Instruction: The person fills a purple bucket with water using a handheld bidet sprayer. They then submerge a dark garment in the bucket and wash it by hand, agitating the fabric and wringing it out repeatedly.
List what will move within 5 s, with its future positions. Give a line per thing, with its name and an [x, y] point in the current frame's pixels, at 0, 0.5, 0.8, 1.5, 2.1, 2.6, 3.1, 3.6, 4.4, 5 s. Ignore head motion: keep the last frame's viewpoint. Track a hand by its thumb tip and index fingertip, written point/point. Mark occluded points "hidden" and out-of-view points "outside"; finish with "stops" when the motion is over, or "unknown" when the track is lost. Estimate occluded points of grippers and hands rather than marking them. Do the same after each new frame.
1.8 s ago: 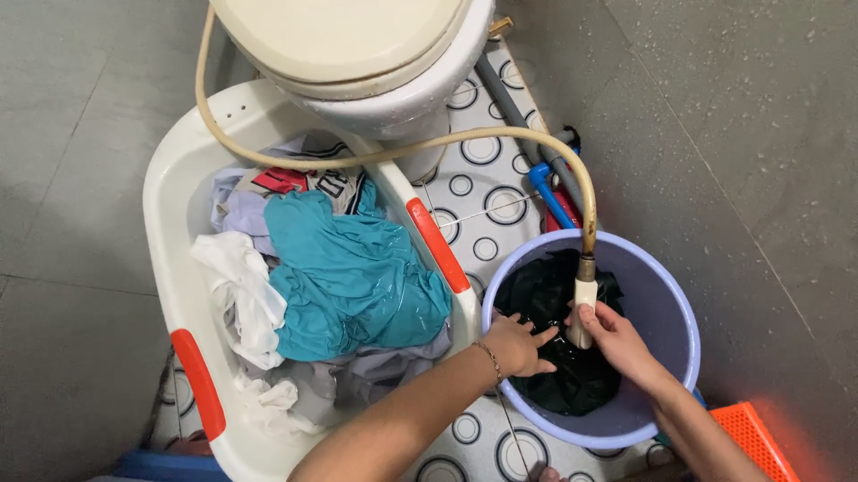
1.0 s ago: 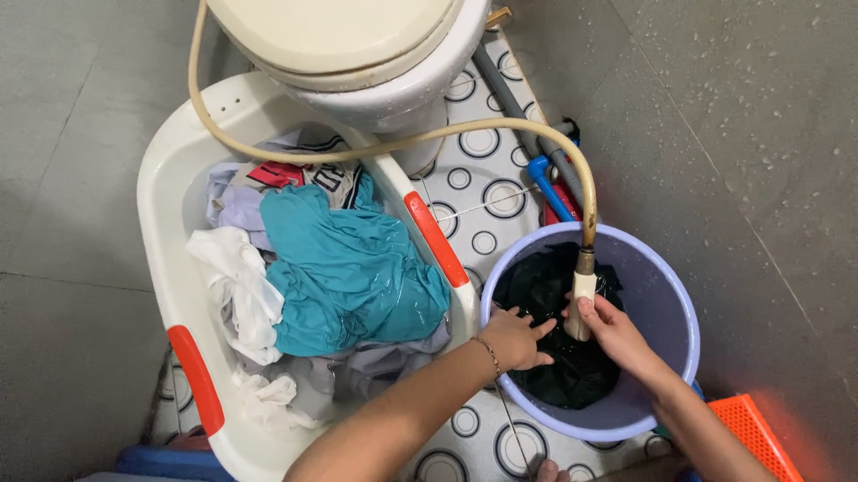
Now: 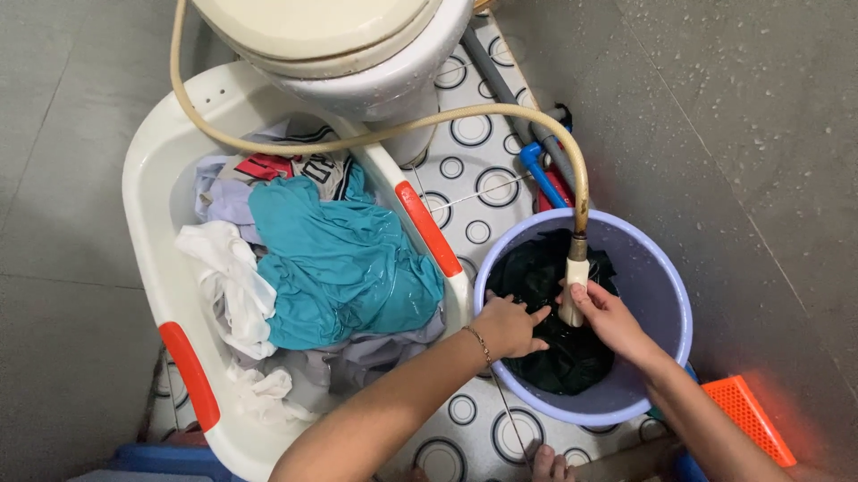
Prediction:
left hand: [546, 341]/[548, 310] [551, 337]/[546, 310] [555, 357]/[554, 329] [549, 356]/[556, 321] [542, 360]/[550, 323] [544, 361]/[565, 328] stops

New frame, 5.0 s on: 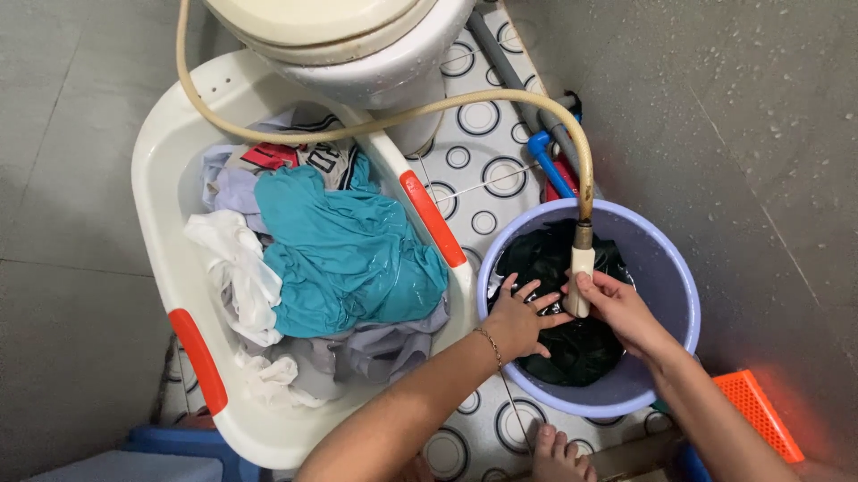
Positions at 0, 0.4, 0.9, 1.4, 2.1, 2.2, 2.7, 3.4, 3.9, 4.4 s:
right hand: [574, 269]/[568, 272] [572, 269]/[566, 272] [576, 268]/[568, 272] [572, 269]/[568, 271] [573, 270]/[571, 269] [572, 268]/[570, 269] [583, 271]/[563, 277] [593, 269]/[568, 284] [598, 267]/[575, 278] [600, 266]/[576, 276]

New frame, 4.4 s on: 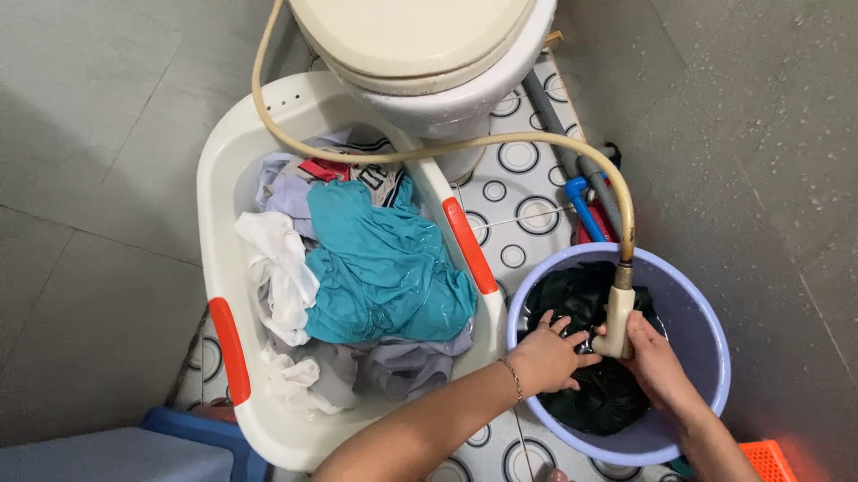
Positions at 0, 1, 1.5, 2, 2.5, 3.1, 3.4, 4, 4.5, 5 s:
cream handheld bidet sprayer: [618, 317] [621, 318] [622, 322] [617, 322] [618, 325] [642, 335] [620, 340] [590, 353] stops
left hand: [580, 389]/[600, 359] [575, 387]/[594, 361] [576, 388]/[594, 367] [575, 387]/[589, 367] [578, 391]/[597, 371] [598, 415]/[588, 371] [597, 410]/[586, 361] [578, 412]/[578, 360] stops
right hand: [631, 313]/[605, 320] [635, 312]/[618, 308] [632, 314]/[605, 321] [618, 315]/[597, 325] [623, 325]/[594, 326] [686, 314]/[615, 328] [640, 330]/[601, 322] [595, 357]/[570, 356] [588, 351]/[565, 361] [588, 349]/[567, 366]

